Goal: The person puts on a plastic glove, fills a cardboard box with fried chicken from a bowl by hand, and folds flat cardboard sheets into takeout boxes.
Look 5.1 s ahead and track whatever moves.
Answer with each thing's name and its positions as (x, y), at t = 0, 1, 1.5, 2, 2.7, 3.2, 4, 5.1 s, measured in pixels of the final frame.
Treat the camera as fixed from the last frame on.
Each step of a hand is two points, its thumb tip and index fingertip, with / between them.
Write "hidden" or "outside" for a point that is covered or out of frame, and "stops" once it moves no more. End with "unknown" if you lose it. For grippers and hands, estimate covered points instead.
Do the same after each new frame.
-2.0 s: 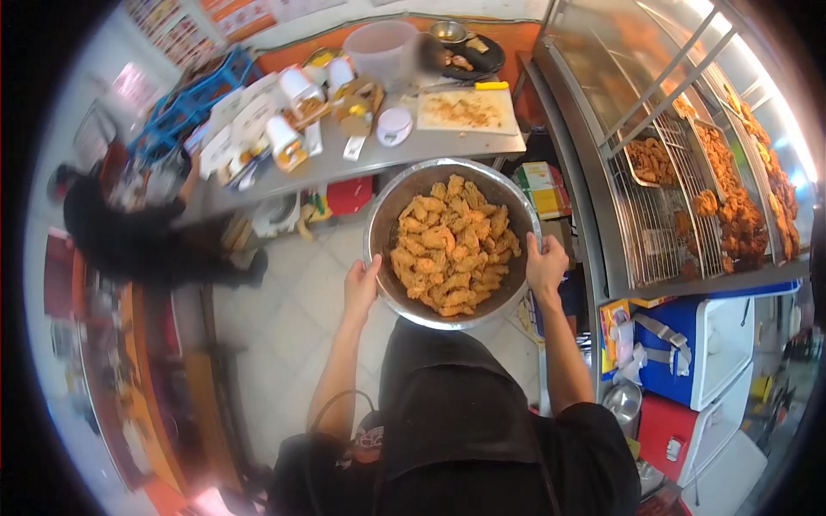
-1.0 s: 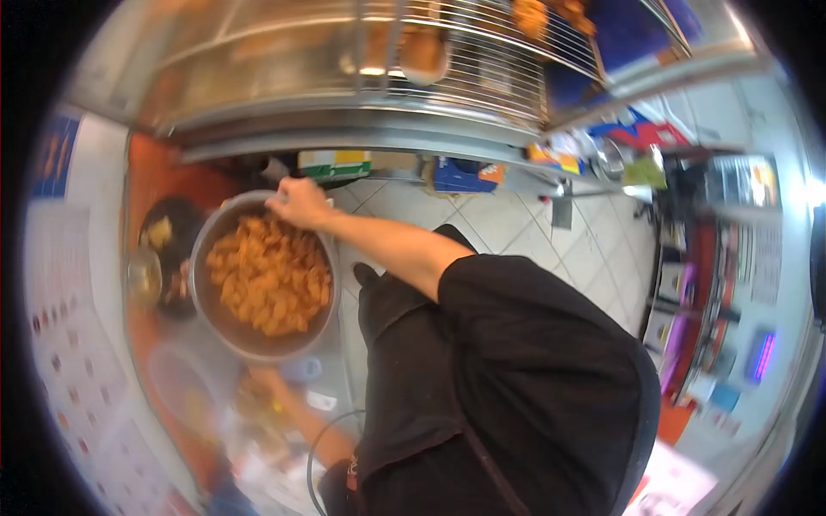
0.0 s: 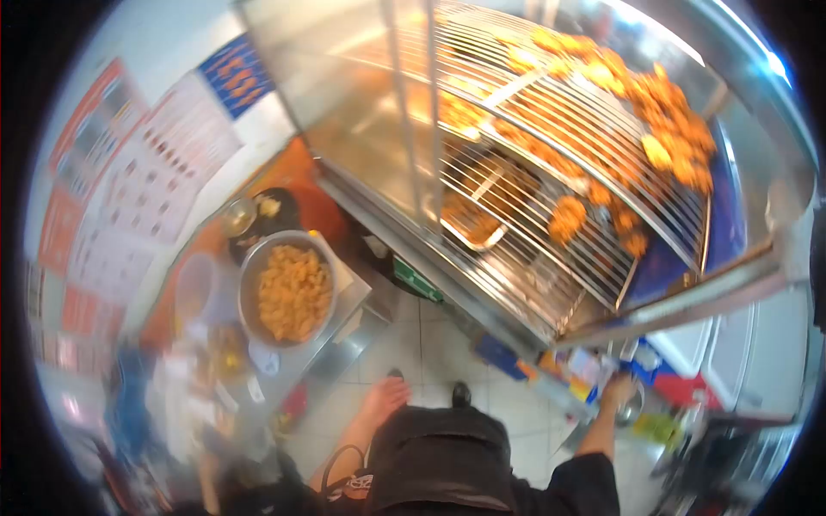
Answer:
clear plastic glove: hidden (564, 396) (486, 416) (459, 429) (449, 438) (492, 437) hidden (419, 443)
clear plastic glove: hidden hidden hidden hidden (620, 386) (521, 393) (458, 416) (443, 378)
left hand: (386, 380)/(397, 382) (567, 391)/(564, 394) (481, 396)/(477, 400) (458, 417)/(459, 418) (464, 412)/(459, 412) (518, 407)/(524, 403) (450, 384)/(449, 381) (432, 404)/(437, 380)
right hand: (615, 372)/(619, 374) (586, 398)/(594, 395) (597, 388)/(607, 389) (603, 383)/(612, 384) (635, 391)/(635, 395) (523, 406)/(535, 403) (472, 394)/(481, 381) (475, 370)/(487, 359)

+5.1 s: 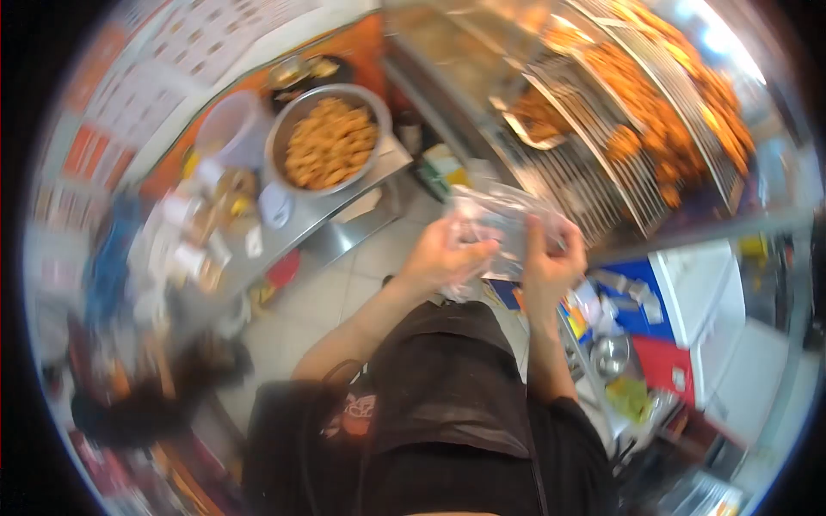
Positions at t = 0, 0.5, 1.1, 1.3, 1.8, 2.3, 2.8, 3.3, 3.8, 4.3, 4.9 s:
clear plastic glove: (457, 289) (394, 334) (339, 385) (293, 400) (181, 427) hidden hidden hidden hidden (412, 358) (342, 369)
clear plastic glove: (501, 222) (386, 245) (327, 317) (253, 366) (164, 345) (207, 301) (273, 283) (324, 277) (353, 280) hidden hidden
left hand: (490, 239)/(493, 224) (388, 295)/(381, 285) (334, 340)/(329, 329) (242, 366)/(242, 364) (182, 401)/(165, 392) (247, 330)/(243, 317) (268, 269)/(299, 260) (320, 258)/(338, 260) (342, 268)/(364, 273) (343, 302)/(363, 301) (308, 326)/(320, 314)
right hand: (534, 222)/(544, 218) (435, 251)/(439, 260) (308, 326)/(347, 310) (254, 369)/(278, 347) (205, 358)/(194, 351) (226, 312)/(225, 299) (271, 316)/(279, 304) (323, 311)/(328, 306) (346, 314)/(356, 296) (415, 331)/(414, 330) (318, 362)/(328, 358)

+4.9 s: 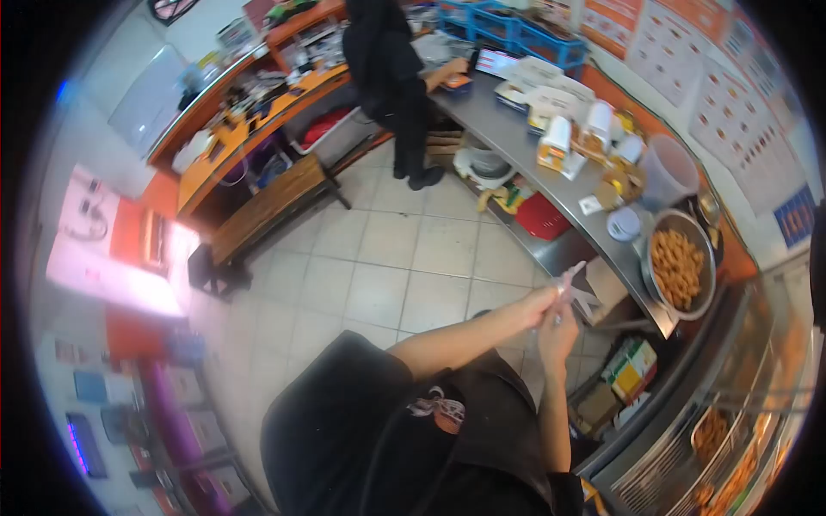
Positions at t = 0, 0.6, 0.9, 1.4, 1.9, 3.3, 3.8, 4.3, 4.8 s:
clear plastic glove: (547, 325) (558, 316) (584, 302) (628, 275) (627, 337) (630, 402) (645, 306) (637, 347) (630, 369)
left hand: (566, 282)/(575, 293) (597, 252)/(592, 264) (616, 219)/(628, 231) (619, 300)/(622, 297) (637, 328)/(627, 337) (625, 382)/(625, 370) (594, 376)/(612, 378) (628, 318)/(626, 325) (628, 342)/(626, 345)
right hand: (555, 302)/(553, 310) (578, 283)/(578, 289) (595, 289)/(594, 293) (635, 287)/(654, 275) (627, 349)/(637, 352) (638, 411)/(637, 434) (642, 364)/(662, 367) (598, 350)/(597, 364) (601, 353)/(604, 350)

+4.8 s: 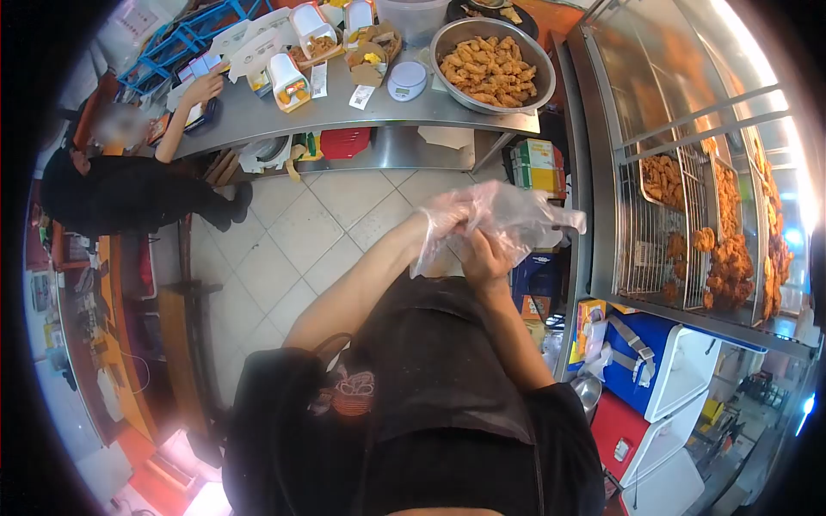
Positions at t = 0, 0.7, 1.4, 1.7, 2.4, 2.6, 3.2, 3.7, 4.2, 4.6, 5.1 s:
clear plastic glove: (516, 219) (441, 148) (426, 138) (419, 163) hidden hidden hidden hidden hidden hidden hidden
left hand: (488, 199)/(492, 199) (404, 142)/(429, 132) (399, 121)/(440, 115) (392, 131)/(425, 129) (348, 170)/(375, 168) (326, 223)/(349, 215) (361, 140)/(362, 150) (409, 146)/(413, 154) (326, 207)/(328, 216) (299, 251)/(304, 255) (302, 250)/(303, 256)
right hand: (473, 231)/(471, 230) (450, 193)/(455, 185) (431, 183)/(437, 179) (427, 170)/(435, 165) (390, 218)/(388, 209) (366, 267)/(366, 266) unknown

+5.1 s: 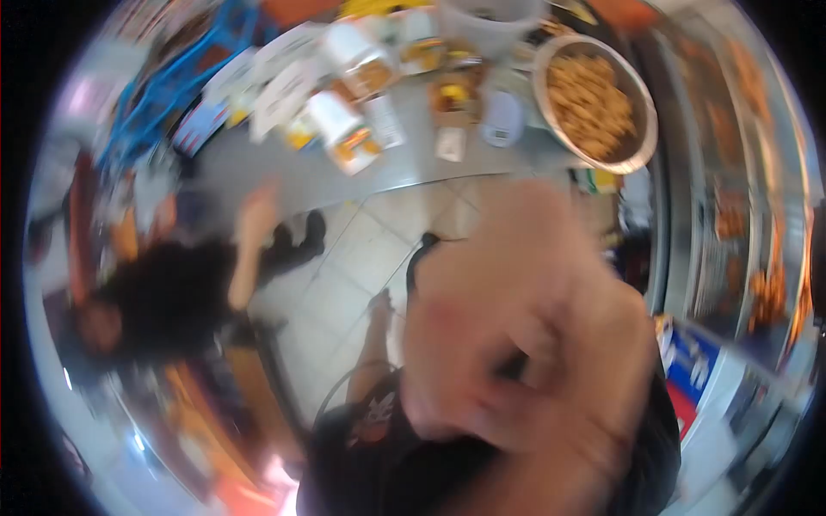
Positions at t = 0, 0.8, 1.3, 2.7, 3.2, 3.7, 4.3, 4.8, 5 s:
printed cardboard takeout box sheet: hidden hidden (597, 163) (609, 159) (577, 217) (482, 168) (465, 172) (463, 173) (470, 174)
left hand: (392, 295)/(392, 299) (502, 261)/(500, 273) (536, 211)/(527, 213) (539, 216)/(530, 216) (548, 203)/(551, 212) (443, 172)/(444, 171) (434, 174)/(436, 172) (434, 174)/(438, 173) (442, 172)/(447, 173)
right hand: (418, 344)/(353, 350) (581, 254)/(587, 249) (591, 192)/(589, 183) (617, 177)/(620, 172) (605, 224)/(601, 222) (526, 173)/(528, 166) (487, 168)/(497, 159) (492, 170)/(494, 165) (495, 171)/(494, 168)

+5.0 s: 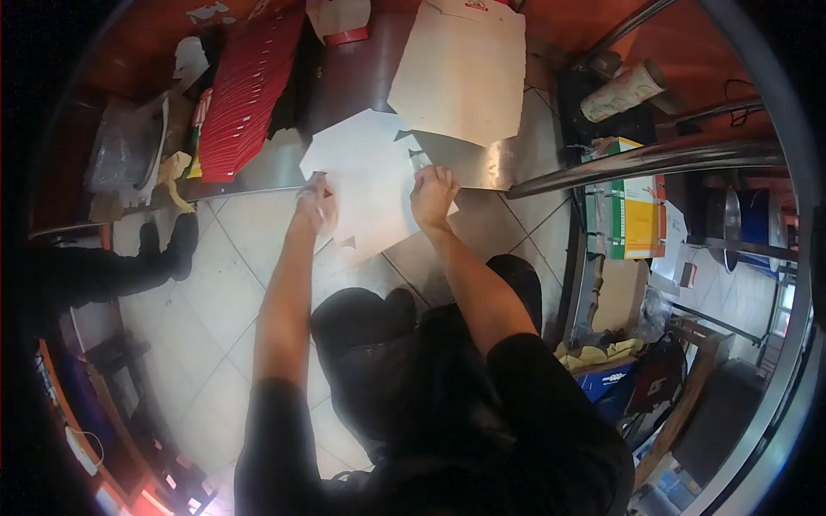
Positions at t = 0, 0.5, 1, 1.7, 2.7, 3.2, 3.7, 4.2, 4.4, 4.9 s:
printed cardboard takeout box sheet: (372, 181) (343, 135) (343, 368) hidden hidden hidden hidden hidden hidden hidden
left hand: (321, 171)/(332, 174) (323, 136)/(329, 154) (306, 421)/(320, 384) unknown
right hand: (422, 180)/(421, 173) (363, 148)/(353, 143) outside/(405, 443) unknown

